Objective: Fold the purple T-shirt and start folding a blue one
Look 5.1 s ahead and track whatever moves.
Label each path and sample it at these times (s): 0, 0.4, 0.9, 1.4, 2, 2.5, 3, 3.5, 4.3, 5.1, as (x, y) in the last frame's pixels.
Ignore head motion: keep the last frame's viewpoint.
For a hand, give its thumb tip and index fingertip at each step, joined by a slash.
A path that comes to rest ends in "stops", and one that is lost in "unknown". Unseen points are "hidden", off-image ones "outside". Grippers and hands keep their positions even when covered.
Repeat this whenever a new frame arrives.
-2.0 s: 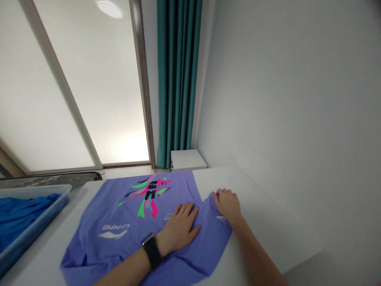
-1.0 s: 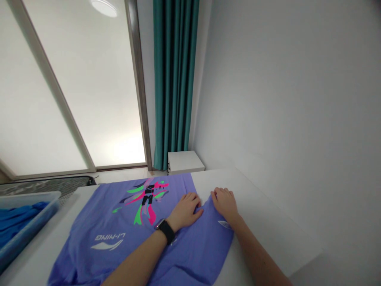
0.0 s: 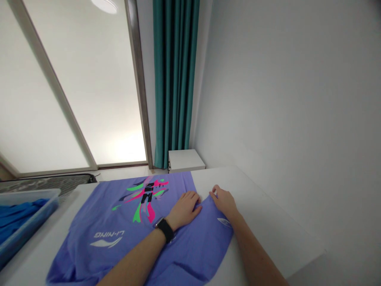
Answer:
left hand: (200, 206)/(200, 205) (200, 205)/(199, 206) (196, 199)/(199, 194) (202, 209)/(204, 201) (211, 211)/(213, 197) (218, 217)/(216, 202) (219, 218)/(217, 201) (218, 218)/(217, 201) (218, 217)/(216, 200) (223, 225)/(220, 206)
right hand: (211, 192)/(212, 193) (213, 191)/(209, 188) (212, 194)/(209, 191) (216, 190)/(214, 187) (238, 204)/(236, 209) (237, 213)/(238, 220) (236, 210)/(235, 215) (236, 222)/(236, 223) (236, 215)/(230, 207) (232, 220)/(230, 206)

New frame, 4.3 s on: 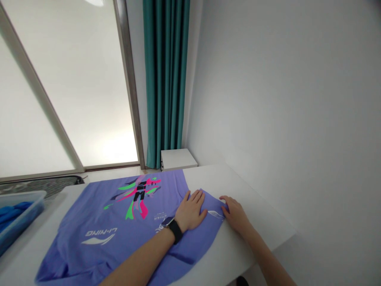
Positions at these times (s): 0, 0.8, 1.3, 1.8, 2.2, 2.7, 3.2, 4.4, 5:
left hand: (208, 210)/(206, 195) (212, 217)/(209, 200) (208, 231)/(207, 211) (200, 188)/(198, 188) (200, 190)/(202, 191) (193, 188)/(201, 184) (178, 195)/(183, 198) (198, 196)/(200, 192) (200, 213)/(206, 200)
right hand: (225, 207)/(219, 201) (221, 212)/(219, 200) (221, 203)/(224, 202) (225, 206)/(229, 209) (225, 207)/(227, 209) (219, 210)/(216, 205) (177, 238)/(171, 234) (211, 213)/(208, 201) (201, 224)/(202, 206)

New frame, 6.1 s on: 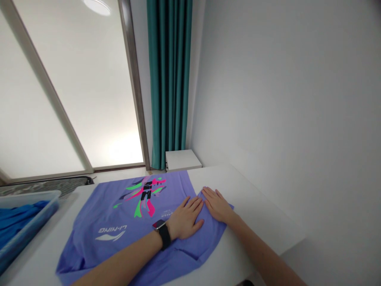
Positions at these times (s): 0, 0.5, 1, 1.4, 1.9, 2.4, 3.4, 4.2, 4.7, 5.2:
purple T-shirt: (146, 222) (147, 222) (147, 224) (147, 224) (148, 224) (153, 227) stops
left hand: (204, 222)/(206, 204) (205, 225)/(206, 205) (201, 237)/(201, 213) (203, 239)/(200, 214) (201, 236)/(200, 214) (182, 188)/(187, 184) (184, 191)/(184, 192) (185, 190)/(185, 191) (185, 188)/(186, 188) (184, 186)/(183, 178)
right hand: (206, 201)/(201, 191) (206, 200)/(204, 190) (206, 200)/(204, 190) (197, 199)/(192, 189) (192, 199)/(187, 191) (191, 200)/(187, 191) (191, 201)/(189, 191) (193, 202)/(190, 194) stops

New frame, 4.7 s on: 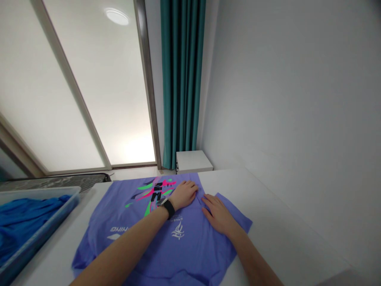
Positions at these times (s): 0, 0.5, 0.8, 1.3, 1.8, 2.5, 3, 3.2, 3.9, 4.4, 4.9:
purple T-shirt: (164, 230) (164, 229) (165, 231) (166, 233) (166, 234) (165, 236) (157, 231) (157, 231) (155, 237) (148, 243) (148, 246)
left hand: (195, 192)/(197, 191) (194, 189)/(193, 181) (198, 192)/(196, 182) (198, 193)/(196, 182) (197, 192)/(195, 183) (197, 197)/(197, 186) (203, 248)/(201, 219) (196, 242)/(195, 217) (120, 242)/(126, 221) (109, 263)/(111, 264) outside
right hand: (204, 209)/(201, 199) (204, 208)/(201, 200) (203, 209)/(199, 198) (205, 207)/(202, 199) (201, 210)/(199, 198) (204, 210)/(203, 198) (203, 212)/(204, 198) (204, 212)/(204, 197) (171, 224)/(170, 209) (185, 219)/(182, 213) outside/(188, 262)

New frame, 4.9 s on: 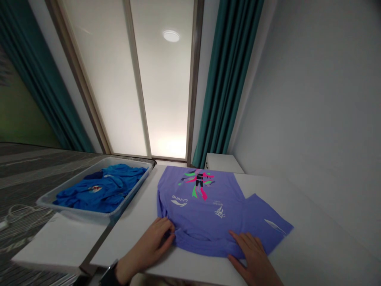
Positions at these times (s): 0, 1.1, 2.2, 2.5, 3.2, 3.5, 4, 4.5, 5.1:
left hand: (172, 235)/(175, 234) (184, 245)/(191, 222) (180, 246)/(188, 221) (187, 242)/(194, 219) (237, 268)/(227, 229) (234, 271)/(227, 230) (236, 272)/(230, 230) (235, 267)/(230, 231) (193, 234)/(200, 217)
right hand: (229, 254)/(228, 234) (217, 266)/(215, 233) (222, 232)/(223, 214) (225, 232)/(224, 215) (231, 235)/(230, 218) (245, 229)/(243, 214) (239, 241)/(237, 218) (246, 239)/(243, 217) (244, 238)/(241, 220)

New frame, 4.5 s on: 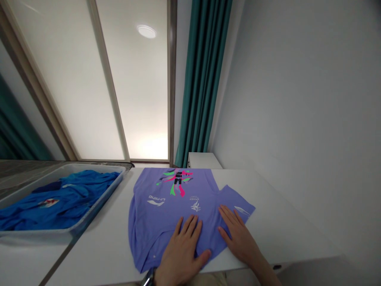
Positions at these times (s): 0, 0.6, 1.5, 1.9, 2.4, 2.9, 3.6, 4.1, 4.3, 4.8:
left hand: (208, 255)/(205, 223) (169, 233)/(176, 215) (128, 228)/(134, 216) (128, 229)/(134, 219) (128, 201)/(130, 199) (122, 196)/(122, 201) (118, 215)/(121, 215) (124, 222)/(126, 204) (134, 213)/(137, 197) (158, 186)/(158, 178)
right hand: (219, 228)/(217, 209) (218, 228)/(216, 211) (148, 216)/(133, 213) (149, 221)/(137, 219) (148, 223)/(139, 219) (149, 223)/(140, 219) (150, 223)/(139, 216) (160, 206)/(154, 201) (179, 195)/(176, 188) (201, 184)/(203, 177)

